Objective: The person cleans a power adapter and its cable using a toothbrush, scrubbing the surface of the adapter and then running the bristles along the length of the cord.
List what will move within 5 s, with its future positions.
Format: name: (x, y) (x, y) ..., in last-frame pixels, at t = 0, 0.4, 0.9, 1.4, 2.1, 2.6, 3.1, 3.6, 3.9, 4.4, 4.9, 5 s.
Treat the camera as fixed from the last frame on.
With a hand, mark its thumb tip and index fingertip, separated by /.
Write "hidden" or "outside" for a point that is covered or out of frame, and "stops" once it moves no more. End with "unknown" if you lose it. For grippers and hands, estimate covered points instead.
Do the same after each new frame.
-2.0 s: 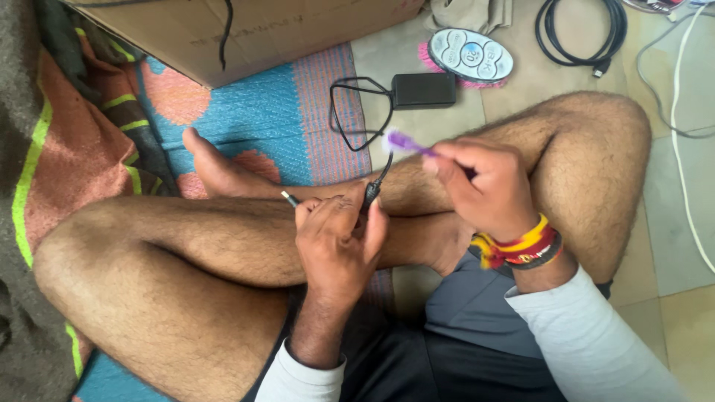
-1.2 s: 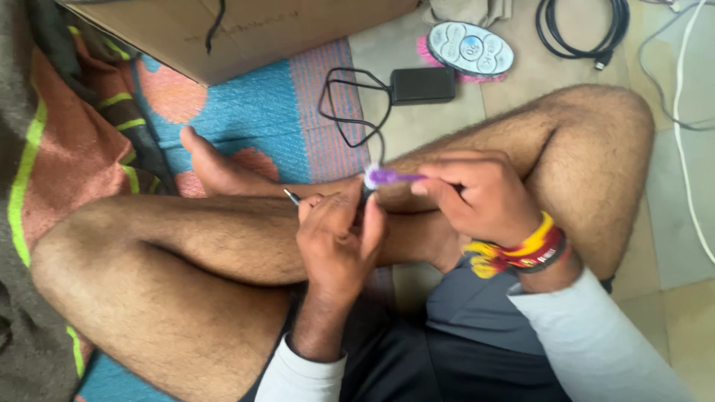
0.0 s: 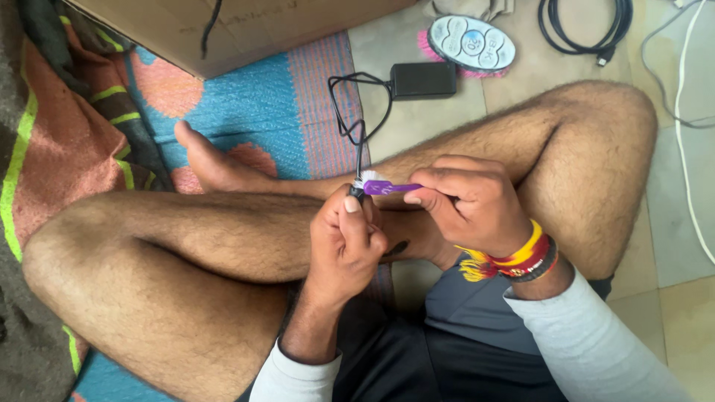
purple toothbrush: (409, 189) (402, 190) (399, 188) (396, 184) (407, 185) (408, 178) (409, 179) (410, 178) (486, 94) (397, 63) (414, 111) (410, 119)
black power adapter with cable: (408, 83) (406, 84) (405, 85) (406, 79) (405, 83) (408, 80) (410, 87) (418, 82) (422, 79) (408, 77) (416, 81) (417, 83)
left hand: (357, 197)/(365, 226) (353, 197)/(363, 222) (369, 201)/(381, 217) (378, 200)/(380, 218) (353, 196)/(366, 219) (357, 201)/(364, 225) (330, 210)/(356, 232) (335, 206)/(356, 238) (220, 186)/(252, 195) (204, 181)/(200, 144) (169, 187)/(209, 144) (179, 188)/(212, 138)
right hand: (409, 191)/(411, 179) (401, 189)/(403, 178) (400, 192)/(402, 181) (399, 192)/(401, 184) (403, 190)/(407, 176) (407, 185)/(409, 173) (404, 185)/(406, 172) (408, 180)/(403, 166) (472, 124)/(468, 110) (408, 101)/(401, 63) (424, 115)/(409, 107) (418, 120)/(406, 108)

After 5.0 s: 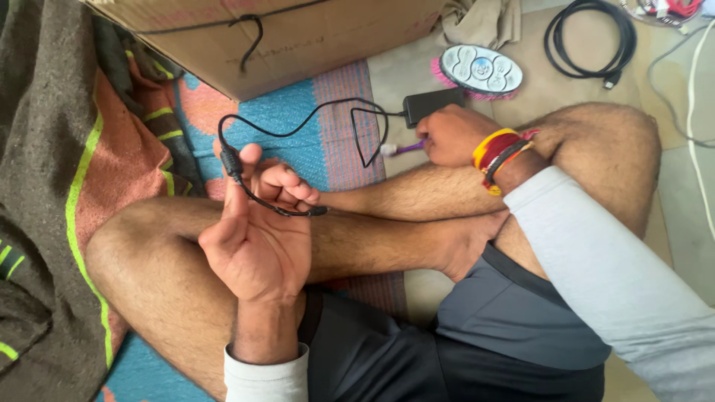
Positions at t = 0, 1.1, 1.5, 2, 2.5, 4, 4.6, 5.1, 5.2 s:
black power adapter with cable: (419, 108) (438, 107) (443, 105) (423, 111) (434, 97) (379, 143) (415, 163) (426, 164) (424, 168)
left hand: (225, 188)/(253, 150) (411, 208)/(409, 191) (390, 200)/(400, 179) (380, 128)/(369, 109) (380, 159)/(387, 148) (374, 139)/(361, 114) (402, 187)/(414, 123) (438, 197)/(437, 142) (434, 192)/(441, 137)
right hand: (430, 144)/(420, 135) (495, 106)/(468, 137) (439, 119)/(421, 129) (435, 126)/(438, 158) (390, 111)/(392, 126) (395, 136)/(399, 172) (485, 131)/(493, 167) (531, 70)/(491, 113) (492, 98)/(459, 115)

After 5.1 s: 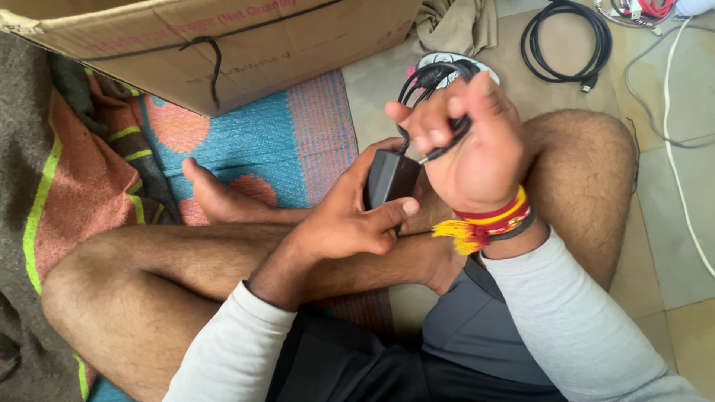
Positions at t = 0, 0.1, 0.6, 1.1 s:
black power adapter with cable: (395, 174) (393, 180) (370, 187) (359, 180)
left hand: (412, 207)/(409, 149) (405, 203)/(411, 144) (346, 157)/(382, 129) (346, 161)/(369, 135)
right hand: (492, 75)/(456, 120) (453, 106)/(424, 124) (364, 161)/(369, 148) (370, 184)/(375, 173)

